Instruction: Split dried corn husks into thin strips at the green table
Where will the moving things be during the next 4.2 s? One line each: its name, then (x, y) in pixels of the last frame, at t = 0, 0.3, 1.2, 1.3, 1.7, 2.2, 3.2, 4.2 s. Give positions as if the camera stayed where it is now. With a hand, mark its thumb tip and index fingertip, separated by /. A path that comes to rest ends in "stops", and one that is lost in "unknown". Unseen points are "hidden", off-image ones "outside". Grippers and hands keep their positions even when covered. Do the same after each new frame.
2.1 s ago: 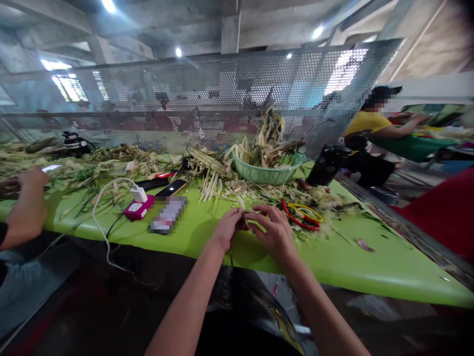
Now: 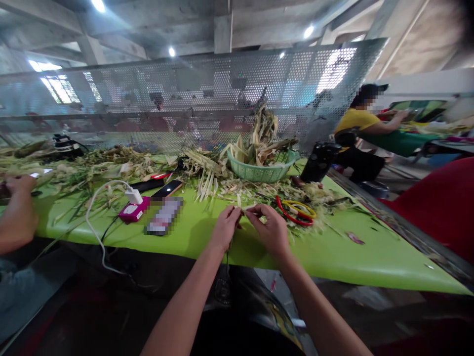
left hand: (241, 209)/(240, 216) (244, 210)/(241, 218) (251, 214)/(254, 217) (252, 215)/(255, 217) (245, 211)/(245, 217) (251, 215)/(249, 219) (243, 213)/(244, 214) (245, 215)/(245, 215)

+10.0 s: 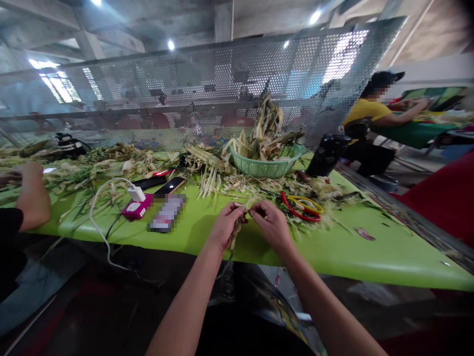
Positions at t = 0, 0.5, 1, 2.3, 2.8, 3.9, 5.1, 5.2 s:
left hand: (246, 207)/(244, 210) (255, 212)/(252, 214) (254, 216)/(250, 216) (253, 210)/(254, 215) (253, 211)/(252, 211) stops
right hand: (252, 210)/(253, 215) (255, 206)/(258, 210) (250, 211)/(251, 209) (256, 205)/(257, 208) (258, 203)/(259, 205) (254, 208)/(254, 209) (255, 205)/(258, 206) (260, 202)/(263, 204)

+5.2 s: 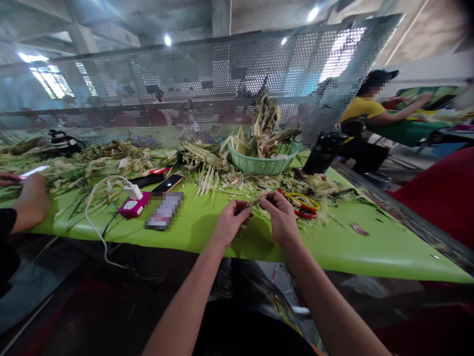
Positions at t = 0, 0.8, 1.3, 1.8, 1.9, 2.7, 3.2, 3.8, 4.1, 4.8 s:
left hand: (252, 209)/(249, 207) (255, 210)/(255, 210) (258, 213)/(255, 216) (257, 211)/(253, 212) stops

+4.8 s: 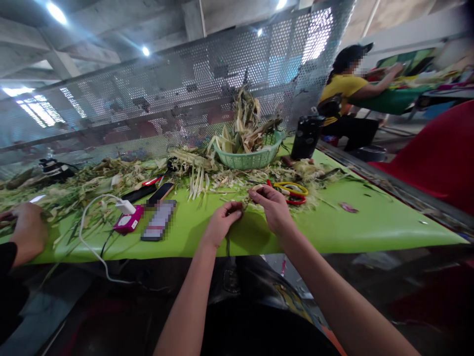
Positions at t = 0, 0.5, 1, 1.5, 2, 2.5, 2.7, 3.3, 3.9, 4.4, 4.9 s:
dried corn husk piece: (244, 205) (236, 206) (227, 203) (230, 205) (232, 205) (232, 205) (231, 204) (231, 204) (234, 203) (236, 201) (237, 199)
left hand: (242, 212)/(243, 205) (236, 203)/(233, 203) (224, 197)/(221, 200) (225, 198)/(224, 199) (232, 203)/(223, 196) (236, 205)/(228, 196) (237, 206)/(228, 197) (233, 205)/(226, 194) (237, 206)/(227, 195) (240, 208)/(232, 197) (238, 207)/(233, 196)
right hand: (249, 193)/(251, 196) (244, 197)/(242, 192) (236, 211)/(235, 211) (236, 206)/(236, 207) (238, 203)/(238, 204) (238, 206)/(243, 211) (241, 203)/(245, 208) (236, 206)/(244, 212) (246, 197)/(250, 203) (238, 202)/(242, 205) (239, 202)/(243, 204)

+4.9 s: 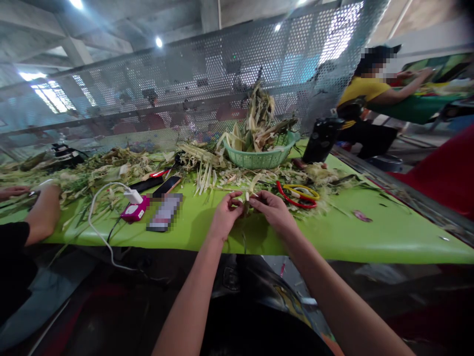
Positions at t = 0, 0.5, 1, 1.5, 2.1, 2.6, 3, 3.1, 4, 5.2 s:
left hand: (247, 205)/(241, 194) (242, 201)/(238, 192) (241, 198)/(242, 196) (241, 201)/(239, 200) (239, 199)/(239, 203) (245, 202)/(244, 203) (248, 204)/(248, 204) (247, 203)/(246, 203) (251, 208)/(250, 207) (248, 205)/(251, 209)
right hand: (248, 200)/(252, 203) (247, 205)/(252, 208) (248, 212)/(246, 212) (245, 206)/(246, 204) (246, 207)/(242, 204) (249, 201)/(250, 203) (249, 200)/(252, 201) (248, 200)/(251, 199) (252, 198)/(255, 201) (252, 197)/(253, 199)

